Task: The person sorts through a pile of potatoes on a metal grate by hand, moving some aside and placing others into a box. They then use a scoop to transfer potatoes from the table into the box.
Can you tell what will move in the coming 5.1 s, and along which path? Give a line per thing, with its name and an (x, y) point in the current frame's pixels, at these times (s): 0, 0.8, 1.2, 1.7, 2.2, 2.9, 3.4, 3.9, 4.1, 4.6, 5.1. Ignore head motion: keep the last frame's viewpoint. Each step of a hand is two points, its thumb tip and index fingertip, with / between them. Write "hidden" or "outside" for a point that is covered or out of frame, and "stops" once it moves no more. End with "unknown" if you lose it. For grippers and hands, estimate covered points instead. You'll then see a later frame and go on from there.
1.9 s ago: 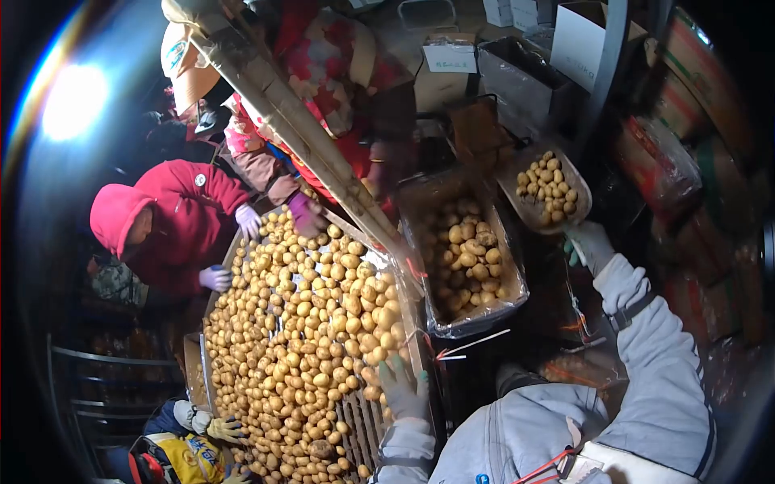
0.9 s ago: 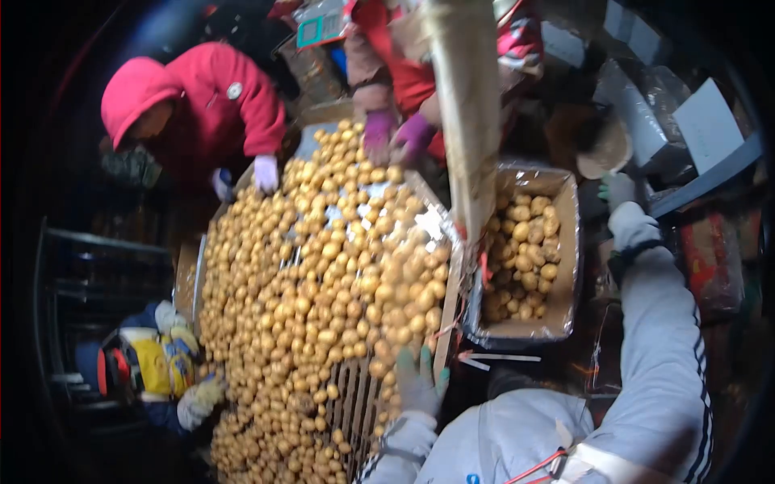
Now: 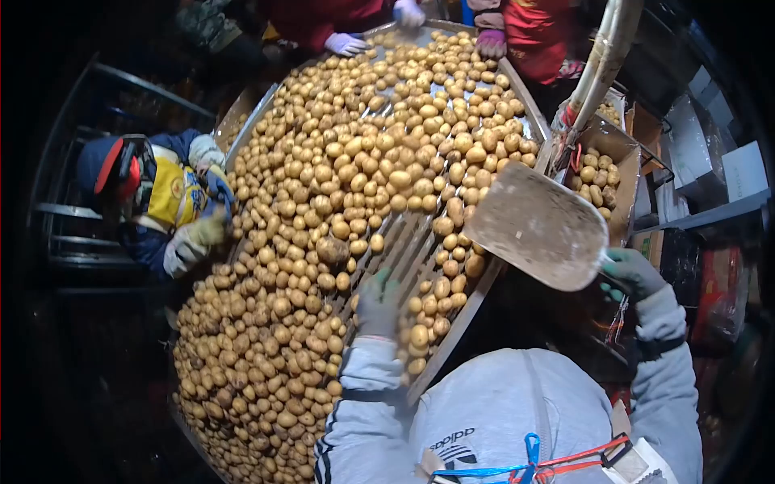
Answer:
metal scoop: (536, 226) (506, 211) (495, 185) (471, 185) (470, 190) (458, 211) (462, 228) (469, 238) (474, 242) (508, 250) (521, 255)
large dirty potato: (332, 250) (332, 250) (332, 250) (332, 250) (332, 250) (332, 250) (332, 250) (337, 246) (339, 245) (539, 174) hidden
small yellow potato: hidden hidden hidden hidden hidden (373, 288) (500, 252) (474, 240) (482, 251) hidden hidden
small yellow potato: hidden hidden hidden hidden hidden hidden hidden (428, 238) (464, 261) hidden hidden
left hand: (396, 284)/(387, 271) (424, 293)/(413, 271) (389, 344)/(366, 338) (420, 291)/(414, 279) (427, 288)/(418, 280) (368, 287)/(369, 279) (389, 272)/(380, 260) (353, 246)/(327, 233) (338, 235)/(334, 233) (530, 145)/(542, 156) (583, 152)/(577, 154)
right hand: (606, 265)/(595, 266) (550, 244)/(551, 258) (542, 217)/(542, 229) (522, 210)/(523, 220) (521, 211)/(517, 215) (511, 231)/(509, 232) (512, 252)/(514, 256) (518, 266)/(515, 266) (524, 269)/(524, 275) (534, 268)/(534, 277) (541, 266)/(535, 273)

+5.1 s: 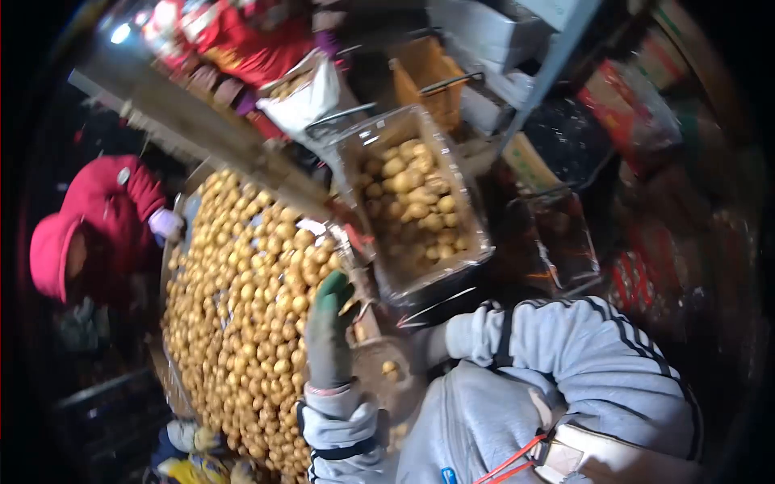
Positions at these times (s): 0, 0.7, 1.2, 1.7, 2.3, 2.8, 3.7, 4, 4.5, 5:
metal scoop: (387, 375) (311, 341) (327, 371) (358, 377) (342, 375) (337, 377) (337, 385) (328, 387) (333, 395) (332, 387)
small yellow potato: hidden (335, 336) (349, 366) (380, 363) (369, 368) (359, 372) (357, 380) (347, 382) (350, 389) (350, 381)
small yellow potato: hidden (343, 346) (357, 375) (388, 372) (377, 377) (367, 381) (365, 389) (355, 390) stops
left hand: (328, 300)/(337, 278) (355, 417)/(332, 412) (292, 396)/(286, 398) (298, 398)/(292, 400) (322, 411)/(302, 407) (305, 429)/(300, 427) (320, 430)/(305, 431) (326, 442)/(314, 440) (303, 428)/(294, 422) (305, 428)/(294, 426)
right hand: (409, 369)/(414, 367) (359, 347)/(374, 350) (367, 375)/(380, 374) (404, 371)/(405, 367) (384, 375)/(395, 376) (383, 383)/(390, 381) (380, 396)/(383, 387) (370, 397)/(376, 389) (373, 403)/(382, 397) (371, 395)/(376, 388)

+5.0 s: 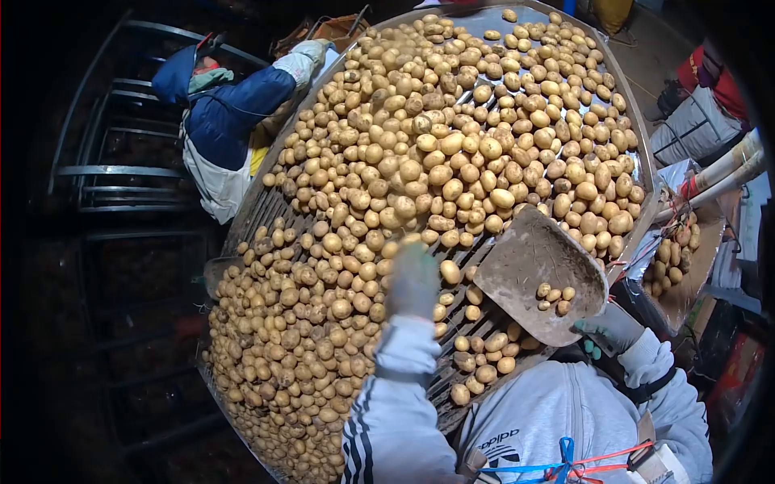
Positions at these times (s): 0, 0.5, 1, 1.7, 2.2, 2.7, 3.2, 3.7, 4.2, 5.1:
metal scoop: (541, 276) (543, 275) (547, 274) (584, 246) (591, 259) (589, 257) (589, 258) (580, 261) (572, 257) (572, 261)
left hand: (437, 266)/(425, 251) (395, 239)/(381, 234) (451, 243)/(447, 233) (495, 248)/(487, 238) (502, 226)/(497, 222) (500, 299)/(488, 279) (497, 275)/(493, 265) (488, 263)/(481, 258) (455, 248)/(449, 243) (453, 258)/(441, 253)
right hand: (579, 326)/(575, 323) (579, 327)/(576, 324) (582, 321)/(576, 314) (617, 298)/(613, 308) (624, 308)/(618, 305) (619, 308)/(617, 316) (621, 307)/(620, 314) (616, 309)/(605, 292) (607, 303)/(601, 304) (607, 306)/(599, 302)

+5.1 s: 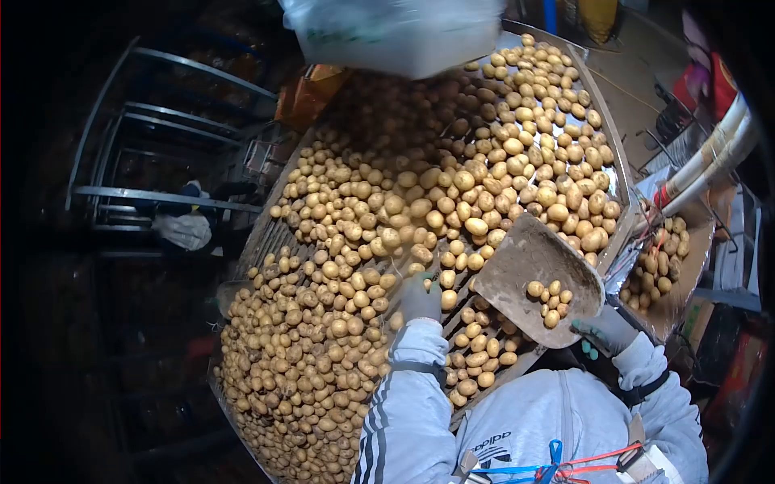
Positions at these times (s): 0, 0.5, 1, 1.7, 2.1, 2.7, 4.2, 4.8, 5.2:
metal scoop: (539, 281) (524, 275) (522, 275) (524, 274) (533, 276) (546, 282) (586, 319) (565, 281) (511, 264)
left hand: (435, 282)/(425, 278) (362, 236)/(354, 225) (384, 266)/(377, 259) (404, 275)/(394, 258) (436, 288)/(431, 272) (518, 294)/(522, 288) (647, 268)/(633, 229) (363, 329)/(343, 326) (456, 345)/(438, 321)
right hand: (574, 322)/(569, 317) (558, 314)/(561, 322) (559, 316)/(562, 320) (560, 317)/(561, 322) (566, 317)/(567, 334) (574, 323)/(575, 342) (592, 339)/(587, 350) (593, 329)/(591, 337) (546, 311)/(545, 323)

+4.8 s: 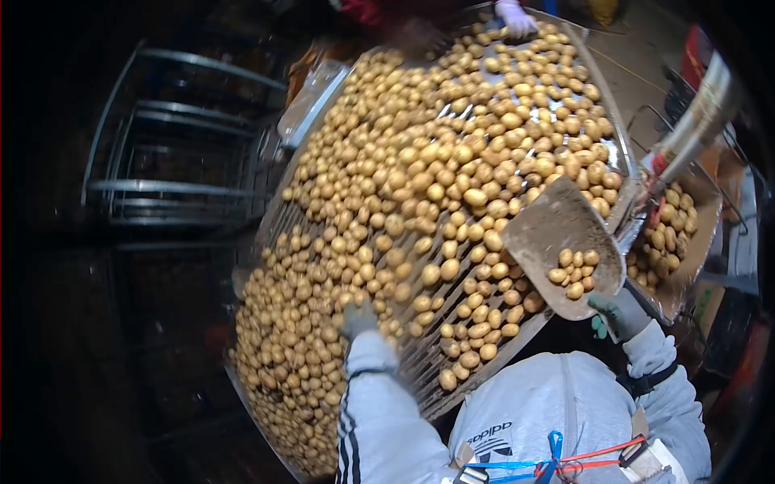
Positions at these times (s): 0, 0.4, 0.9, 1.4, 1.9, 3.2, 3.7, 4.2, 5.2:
metal scoop: (563, 248) (507, 230) (487, 275) (497, 282) (488, 269) (494, 277) (496, 280) (502, 273) (501, 270)
left hand: (369, 302)/(350, 299) (455, 313)/(437, 289) (408, 291)/(401, 280) (416, 268)/(406, 258) (382, 341)/(365, 330) (382, 330)/(377, 321) (404, 317)/(401, 305) (424, 326)/(423, 320) (454, 292)/(446, 279)
right hand: (593, 297)/(591, 307) (543, 277)/(543, 291) (527, 313)/(530, 316) (533, 318)/(534, 319) (529, 300)/(532, 305) (534, 311)/(535, 308) (535, 314)/(533, 307) (542, 309)/(544, 305) (541, 301)/(542, 308)

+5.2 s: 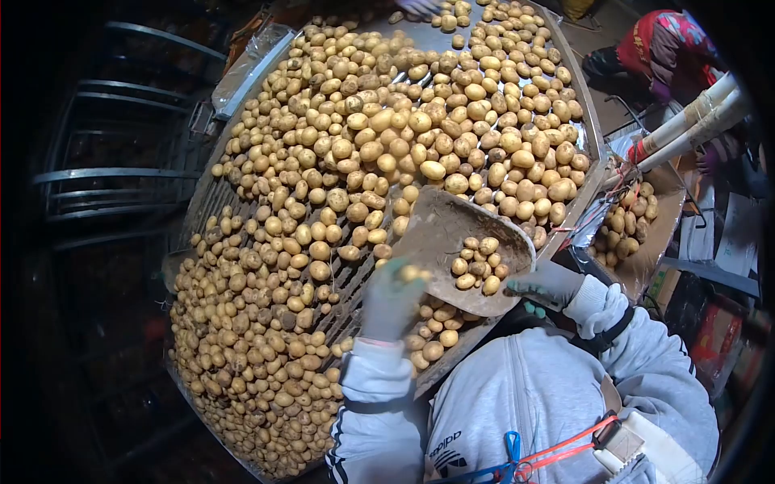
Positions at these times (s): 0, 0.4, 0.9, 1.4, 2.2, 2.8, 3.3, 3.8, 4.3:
metal scoop: (464, 250) (460, 246) (468, 253) (475, 260) (415, 249) (408, 280) (453, 289) (499, 311) (524, 289)
left hand: (414, 277)/(403, 262) (486, 254)/(487, 245) (406, 268)/(402, 252) (413, 238)/(409, 223) (366, 364)/(343, 354) (341, 305)/(330, 310) (339, 302)/(334, 297) (376, 291)/(368, 278) (460, 315)/(456, 295)
right hand: (510, 284)/(509, 291) (512, 287)/(512, 291) (510, 285)/(513, 292) (517, 294)/(515, 294) (474, 277)/(474, 279) (465, 314)/(468, 312) (492, 333)/(501, 332) (516, 351)/(515, 363) (514, 325)/(513, 343)

